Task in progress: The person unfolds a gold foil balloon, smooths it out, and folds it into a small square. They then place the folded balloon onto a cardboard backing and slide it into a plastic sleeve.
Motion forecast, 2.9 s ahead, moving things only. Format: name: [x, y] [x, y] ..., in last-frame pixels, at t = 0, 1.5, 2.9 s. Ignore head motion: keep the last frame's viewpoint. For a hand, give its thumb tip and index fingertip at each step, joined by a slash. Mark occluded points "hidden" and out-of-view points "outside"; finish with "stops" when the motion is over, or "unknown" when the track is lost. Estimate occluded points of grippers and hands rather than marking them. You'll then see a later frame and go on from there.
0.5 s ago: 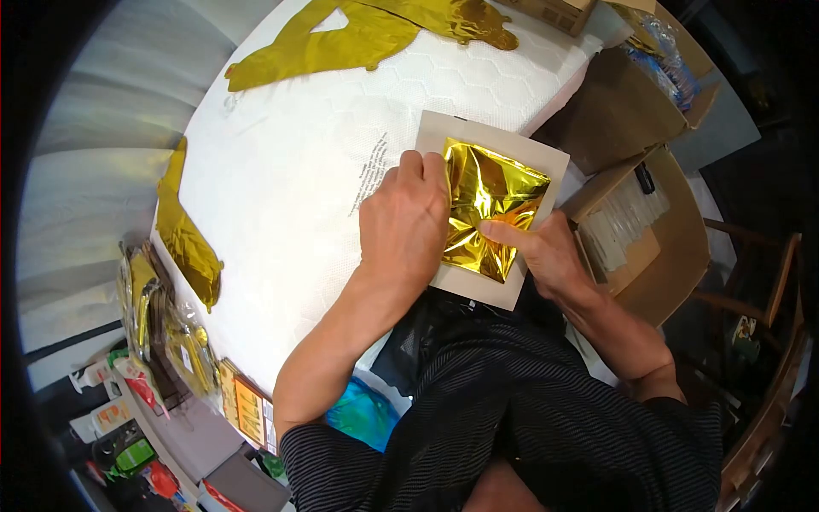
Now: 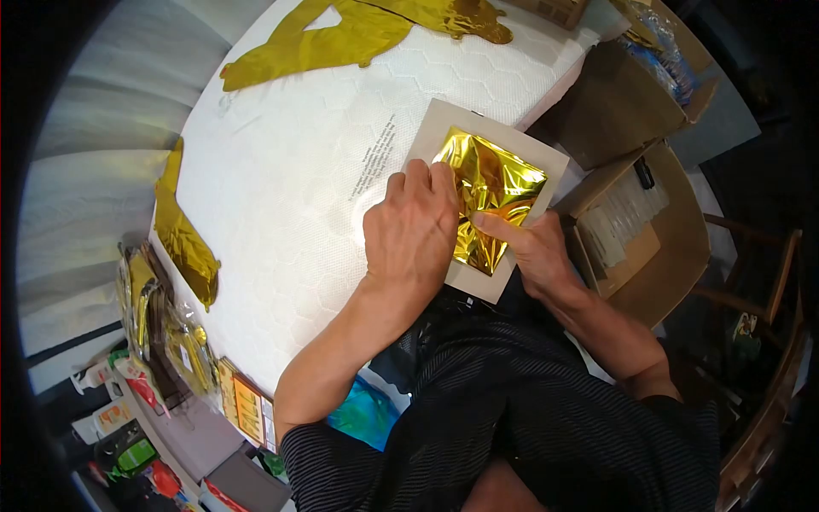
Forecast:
folded gold foil balloon: [488, 198] [470, 202] [454, 204]
cardboard backing sheet: [484, 200] [458, 204] [433, 212]
left hand: [443, 192]/[436, 188] [425, 214]/[423, 198] [443, 207]/[448, 172]
right hand: [479, 221]/[478, 198] [494, 232]/[496, 254] [466, 240]/[467, 262]

